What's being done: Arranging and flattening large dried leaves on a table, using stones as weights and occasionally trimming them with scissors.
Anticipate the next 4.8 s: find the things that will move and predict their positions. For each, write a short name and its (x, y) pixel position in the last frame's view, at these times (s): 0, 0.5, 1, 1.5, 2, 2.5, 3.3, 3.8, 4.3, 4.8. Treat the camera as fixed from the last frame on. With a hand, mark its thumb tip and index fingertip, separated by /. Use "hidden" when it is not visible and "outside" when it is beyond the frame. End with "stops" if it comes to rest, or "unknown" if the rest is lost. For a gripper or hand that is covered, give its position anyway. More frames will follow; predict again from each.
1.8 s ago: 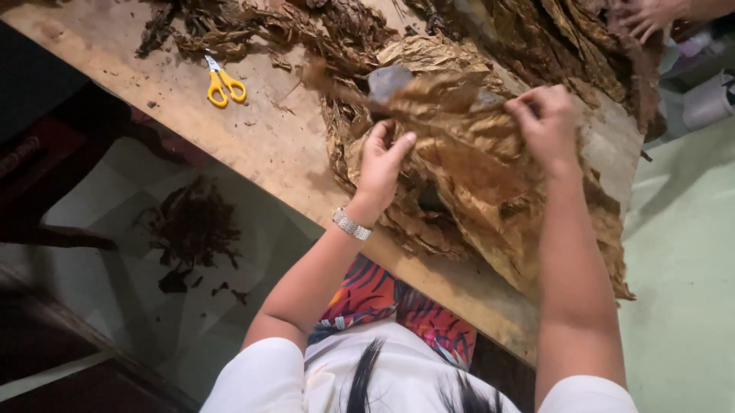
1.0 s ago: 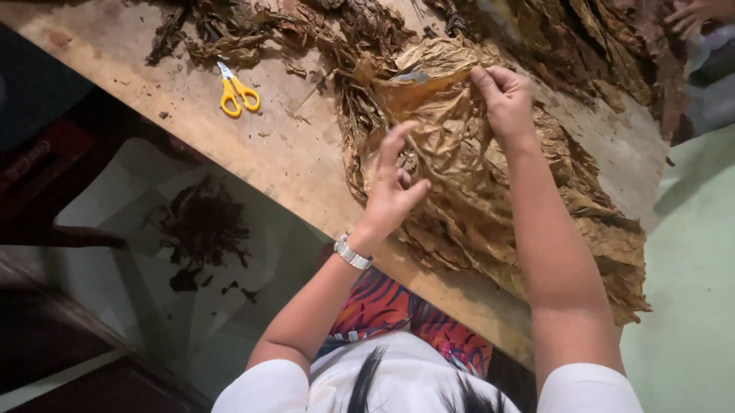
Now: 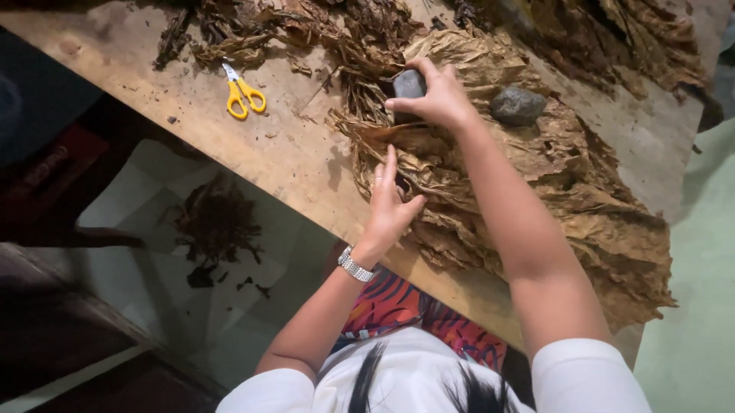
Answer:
large golden-brown dried leaf: (517, 201) (525, 206) (507, 207) (505, 195) (483, 136) (539, 151) (534, 165) (534, 165) (572, 197) (588, 175)
large smooth gray stone: (410, 94) (404, 112) (500, 113) (502, 129) (455, 32) (447, 41) (416, 86) (423, 84) stops
left hand: (421, 198)/(390, 145) (420, 196)/(391, 153) (421, 197)/(397, 138) (436, 182)/(432, 107) (429, 116)/(395, 55) (419, 122)/(385, 75) (412, 130)/(390, 68) (424, 151)/(444, 119) (479, 182)/(486, 181) (509, 162)/(513, 156)
right hand: (388, 104)/(408, 66) (381, 118)/(403, 86) (511, 84)/(481, 81) (524, 91)/(484, 74) outside (466, 12)/(464, 6) (406, 57)/(412, 46) (478, 61)/(483, 59) (508, 243)/(511, 238) (681, 196)/(632, 185)

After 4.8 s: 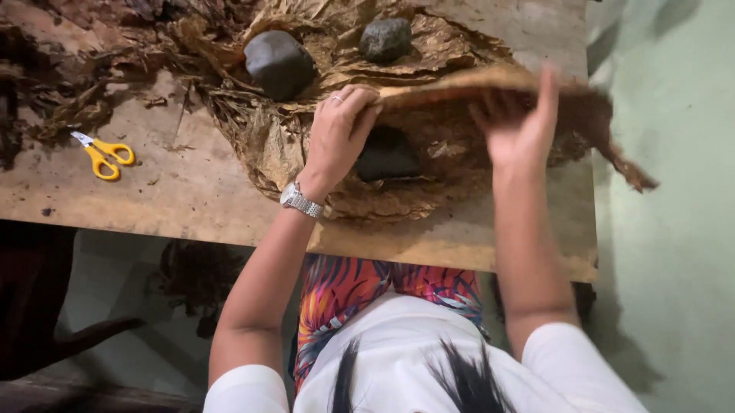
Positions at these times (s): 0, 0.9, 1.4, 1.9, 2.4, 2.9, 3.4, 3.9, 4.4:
large golden-brown dried leaf: (454, 89) (455, 98) (453, 95) (452, 90) (434, 119) (434, 105) stops
dark triangular stone: (387, 155) (390, 161) (379, 164) (410, 163) (466, 149) (406, 183) stops
left hand: (379, 110)/(378, 102) (399, 122)/(403, 114) (400, 114)/(412, 110) (421, 117)/(423, 108) (391, 197)/(385, 191) (368, 190)/(371, 187) (180, 71)/(172, 49) (227, 61)/(213, 54) (225, 83)/(223, 59)
right hand: (552, 69)/(518, 74) (391, 175)/(409, 156) (372, 189)/(386, 141) (405, 185)/(411, 139) (465, 159)/(470, 122) (399, 211)/(400, 162) (397, 205)/(396, 163) (399, 206)/(399, 164) (402, 202)/(403, 161)

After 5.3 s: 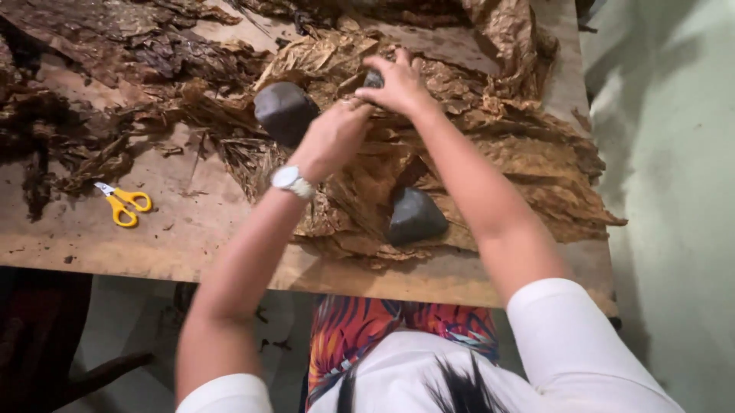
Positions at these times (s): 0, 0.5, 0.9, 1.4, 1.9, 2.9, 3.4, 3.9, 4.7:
large golden-brown dried leaf: (454, 166) (437, 139) (439, 140) (470, 130) (476, 138) (469, 161) (438, 135) stops
rough speckled gray stone: (379, 78) (446, 34) (465, 61) (396, 77) stops
flat oval dark stone: hidden hidden hidden hidden hidden hidden (733, 193) (558, 154) (520, 152)
left hand: (358, 119)/(363, 123) (400, 117)/(391, 102) (388, 57)/(382, 59) (366, 27)/(358, 38) (383, 57)/(383, 31) (489, 166)/(498, 131) (521, 205)/(540, 138) (506, 197)/(528, 145) (527, 277)/(533, 235)
right hand: (357, 94)/(366, 63) (449, 16)/(453, 6) (468, 61)/(471, 32) (379, 94)/(385, 56) (382, 93)/(384, 48) (648, 147)/(647, 135) outside (537, 159)/(556, 133) (507, 160)/(519, 128)

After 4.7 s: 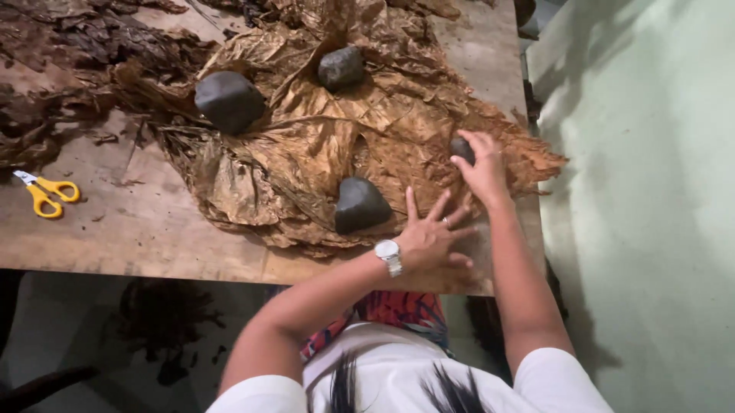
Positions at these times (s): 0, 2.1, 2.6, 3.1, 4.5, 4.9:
large tan dried leaf with stem: hidden hidden (477, 25) (545, 133) (486, 12) (349, 123)
left hand: (471, 267)/(477, 228) (357, 77)/(319, 2) unknown

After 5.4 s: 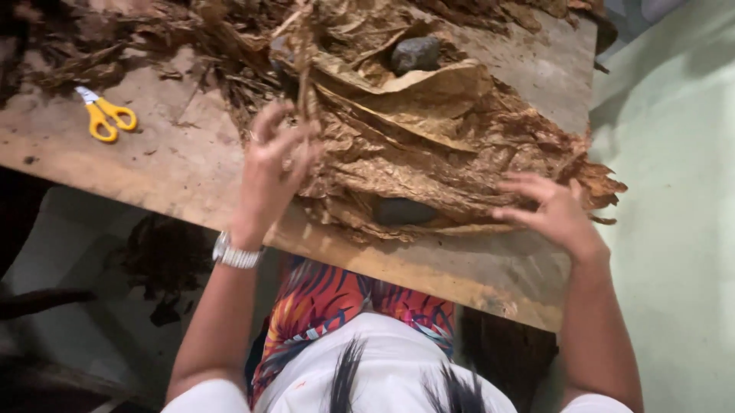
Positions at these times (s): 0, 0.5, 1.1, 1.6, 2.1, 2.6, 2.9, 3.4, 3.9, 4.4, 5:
large tan dried leaf with stem: (425, 132) (448, 134) (386, 120) (377, 113) (399, 111) (448, 112) (418, 116) (428, 124) (377, 126) (414, 126) (432, 138)
large smooth gray stone: (283, 57) (283, 57) (283, 57) (283, 57) (283, 57) (277, 52) (275, 49) (270, 45) (301, 28) (277, 58) (282, 76)
yellow-handled scissors: (106, 115) (106, 115) (106, 115) (106, 115) (106, 115) (106, 115) (106, 115) (106, 115) (106, 115) (106, 115) (139, 117)
left hand: (320, 149)/(315, 133) (312, 36)/(313, 18) (251, 34)/(220, 29) (248, 61)/(219, 17) (245, 58)/(232, 35) (281, 52)/(301, 38) (257, 32)/(268, 39) (250, 63)/(223, 72) (256, 57)/(254, 59) (256, 38)/(243, 51) (122, 70)/(106, 53)
right hand: (499, 211)/(496, 188) (375, 125)/(367, 102) (384, 46)/(381, 53) outside/(393, 12) outside/(480, 9) (587, 11)/(579, 16) outside/(452, 11) (262, 56)/(274, 44) outside (259, 61)/(267, 31) (256, 111)/(271, 52)

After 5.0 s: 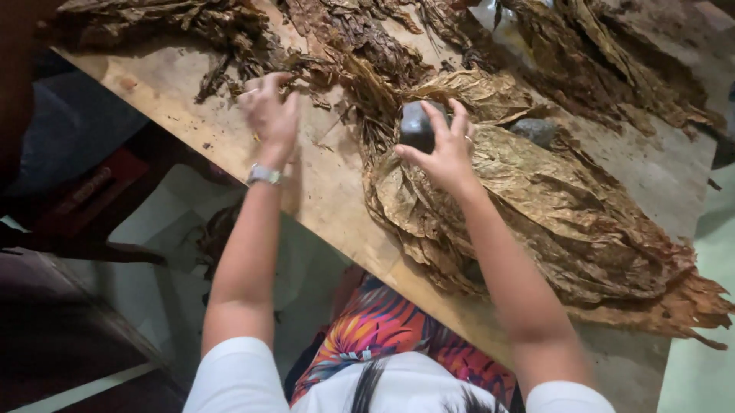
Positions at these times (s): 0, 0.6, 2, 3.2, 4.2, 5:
dark triangular stone: (473, 273) (473, 273) (473, 273) (473, 273) (473, 273) (488, 259)
yellow-handled scissors: (295, 132) (329, 143) (394, 124) (335, 174) (349, 170) (349, 170)
small dried leaf stem piece: hidden hidden (382, 65) (251, 26) hidden hidden
left hand: (299, 95)/(293, 81) (326, 148)/(317, 108) (390, 73)/(394, 64) (266, 51)/(246, 25) (415, 218)/(431, 209) (481, 234)/(488, 226)
right hand: (397, 150)/(421, 107) (369, 194)/(363, 177) (409, 115)/(377, 127) (340, 188)/(340, 179) (497, 236)/(506, 222) (464, 264)/(500, 240)

